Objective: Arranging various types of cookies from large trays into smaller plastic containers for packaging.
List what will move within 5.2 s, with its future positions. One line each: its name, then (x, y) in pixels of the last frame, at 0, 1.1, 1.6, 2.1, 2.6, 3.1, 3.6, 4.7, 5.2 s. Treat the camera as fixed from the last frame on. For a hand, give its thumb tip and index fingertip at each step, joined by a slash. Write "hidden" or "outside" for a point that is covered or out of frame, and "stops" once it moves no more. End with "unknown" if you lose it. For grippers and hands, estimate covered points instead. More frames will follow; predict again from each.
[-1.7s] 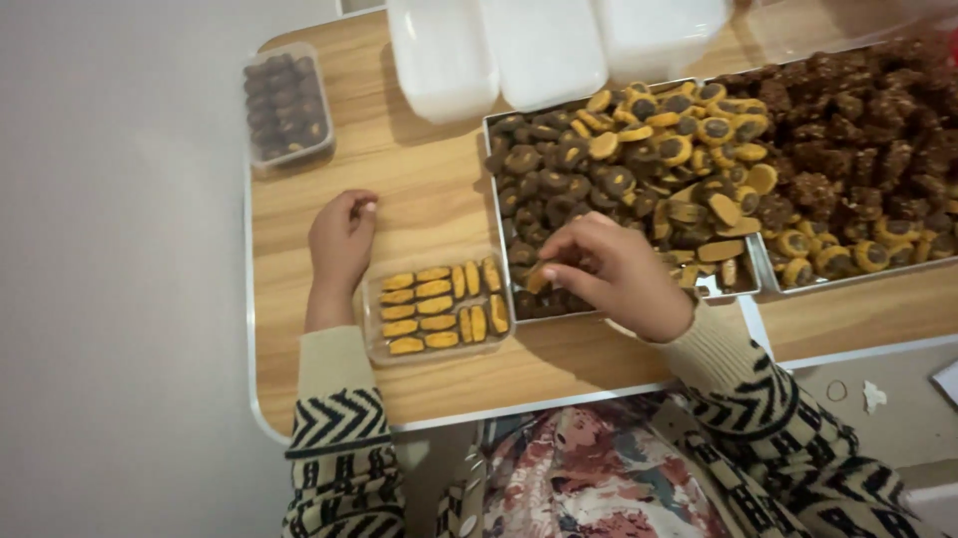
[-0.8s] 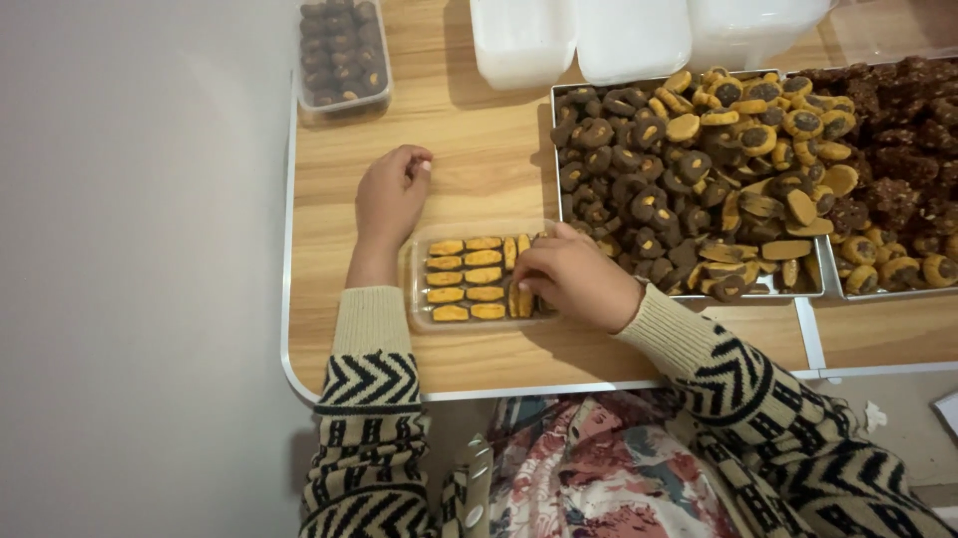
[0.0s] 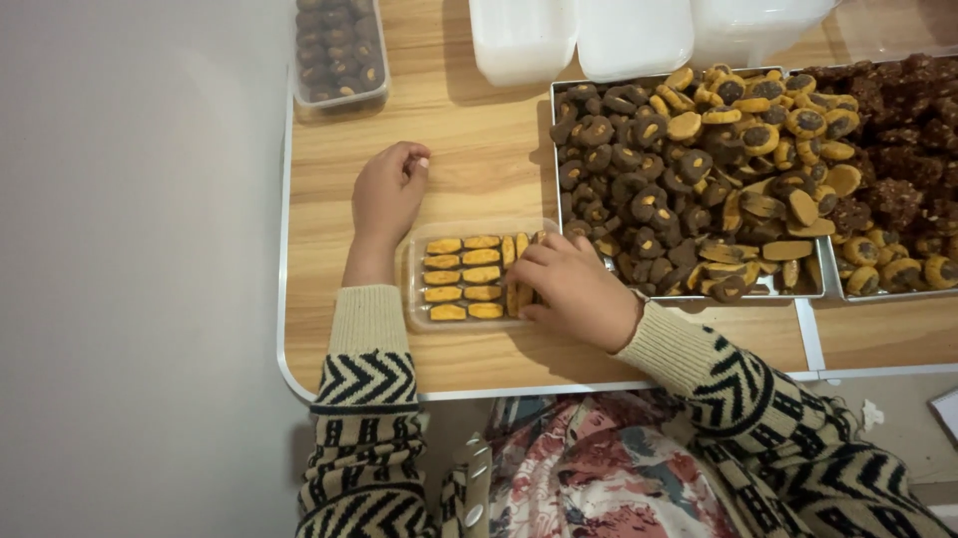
right hand: (522, 317)/(520, 287) (530, 294)/(527, 303) (534, 291)/(526, 297) (527, 290)/(528, 299) (533, 281)/(528, 289) (800, 203)/(789, 181) (714, 309)/(721, 281) (736, 281)/(739, 263) (710, 284)/(722, 250)

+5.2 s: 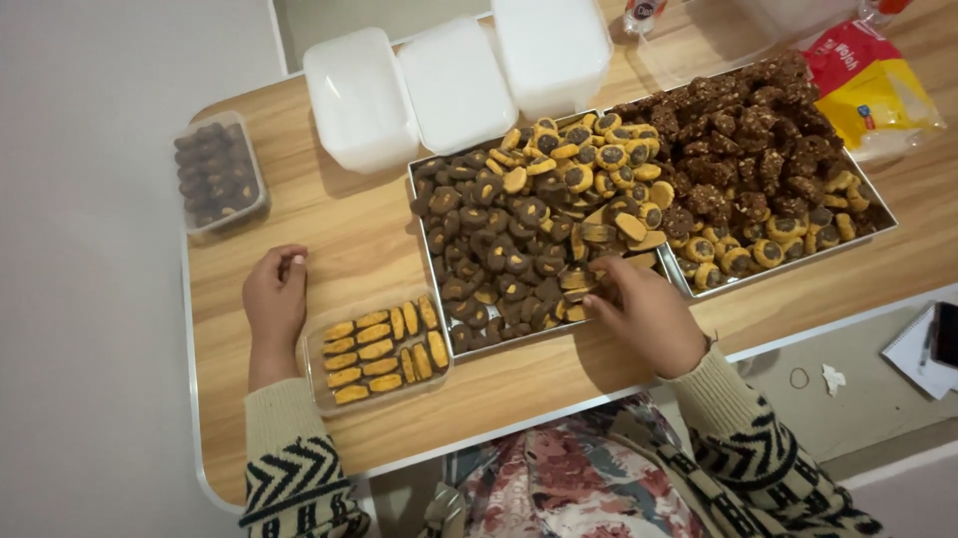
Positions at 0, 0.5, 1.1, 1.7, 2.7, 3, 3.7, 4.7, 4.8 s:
yellow oblong cookie: hidden hidden hidden hidden hidden hidden hidden (461, 315) (426, 329)
right hand: (588, 303)/(590, 269) (593, 273)/(602, 256) (576, 325)/(575, 296) (582, 306)/(583, 280) (593, 293)/(597, 296) (580, 309)/(579, 301) (580, 314)/(583, 296) (463, 324)/(455, 308) (426, 337)/(416, 323)

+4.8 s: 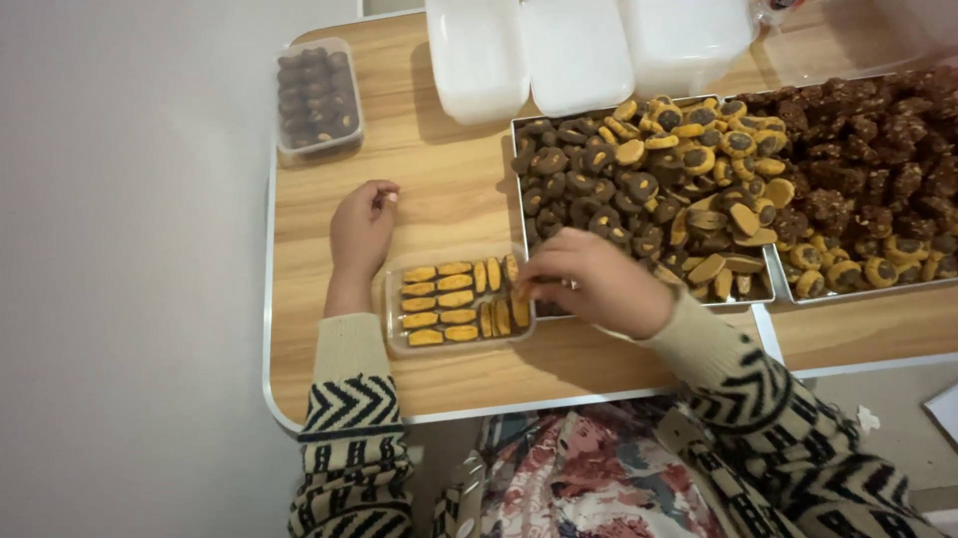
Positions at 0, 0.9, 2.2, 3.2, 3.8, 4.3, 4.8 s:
yellow oblong cookie: (522, 290) (482, 321) stops
right hand: (524, 297)/(517, 282) (485, 314)/(484, 306) (671, 287)/(668, 272) (739, 266)/(749, 250) (659, 299)/(660, 304) stops

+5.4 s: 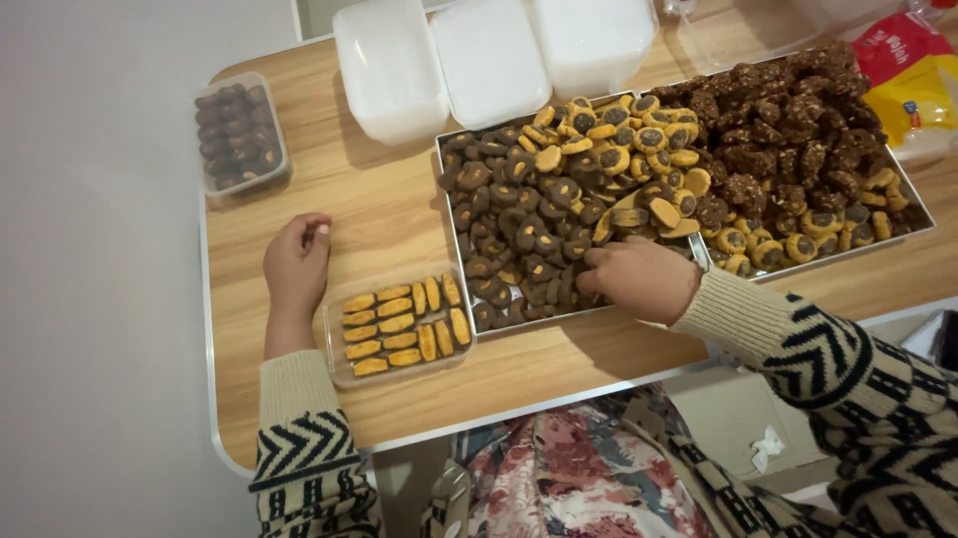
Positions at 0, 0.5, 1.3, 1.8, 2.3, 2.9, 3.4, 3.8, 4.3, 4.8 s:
yellow oblong cookie: hidden (583, 243) (421, 291) (432, 290) stops
right hand: (609, 290)/(597, 290) (591, 250)/(576, 218) (432, 287)/(423, 277) (435, 278)/(429, 280) (442, 284)/(441, 294) (594, 209)/(575, 205) (665, 268)/(656, 257) (654, 270)/(646, 262) (690, 262)/(678, 251) (628, 273)/(625, 267)

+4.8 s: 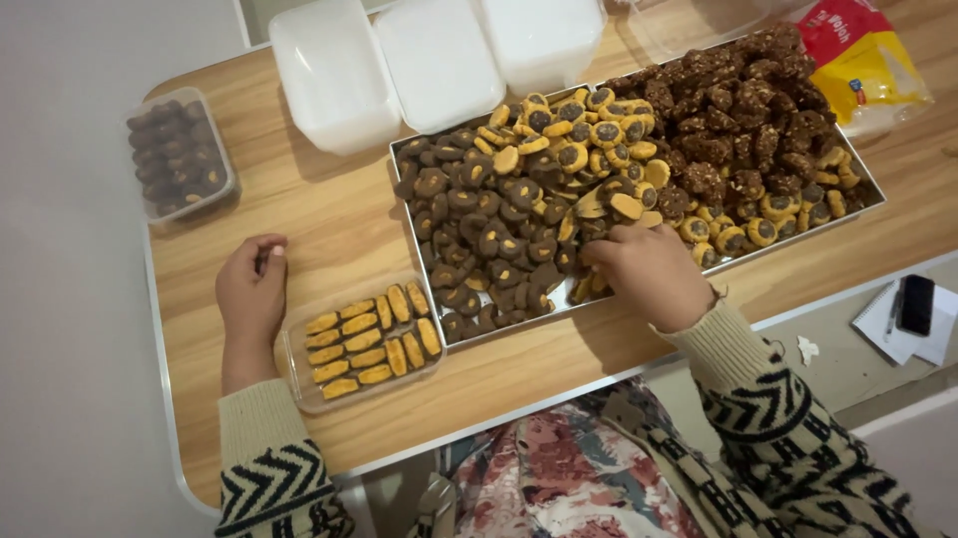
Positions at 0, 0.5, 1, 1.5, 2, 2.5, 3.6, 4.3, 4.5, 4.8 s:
flat oval golden cookie: (627, 206) (627, 206) (629, 205) (624, 208) (599, 233) (591, 209) hidden hidden hidden hidden
right hand: (595, 265)/(591, 260) (599, 273)/(593, 263) (646, 222)/(649, 207) (623, 223)/(621, 197) (607, 257)/(599, 239) (590, 226)/(592, 201) (609, 277)/(608, 255) (589, 243)/(597, 229) (584, 245)/(593, 227) (595, 236)/(602, 233)

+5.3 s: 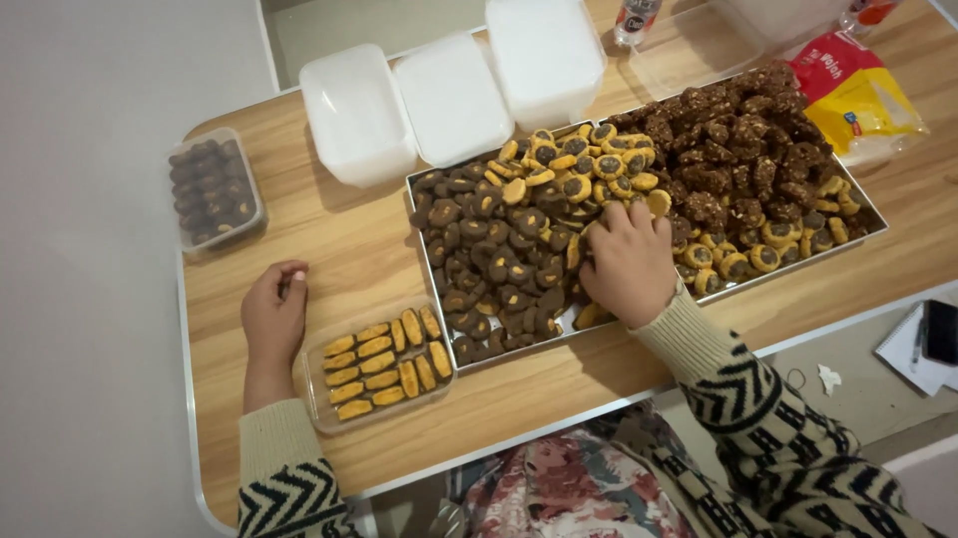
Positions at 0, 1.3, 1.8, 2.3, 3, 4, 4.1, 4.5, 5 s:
yellow oblong cookie: hidden (425, 289) (407, 319) (405, 321) stops
right hand: (591, 267)/(603, 249) (423, 288)/(410, 269) (395, 311)/(395, 309) (389, 320)/(387, 322) (410, 308)/(391, 317) (670, 228)/(640, 225) (685, 240)/(649, 230) (659, 253)/(647, 238) (668, 265)/(658, 248)

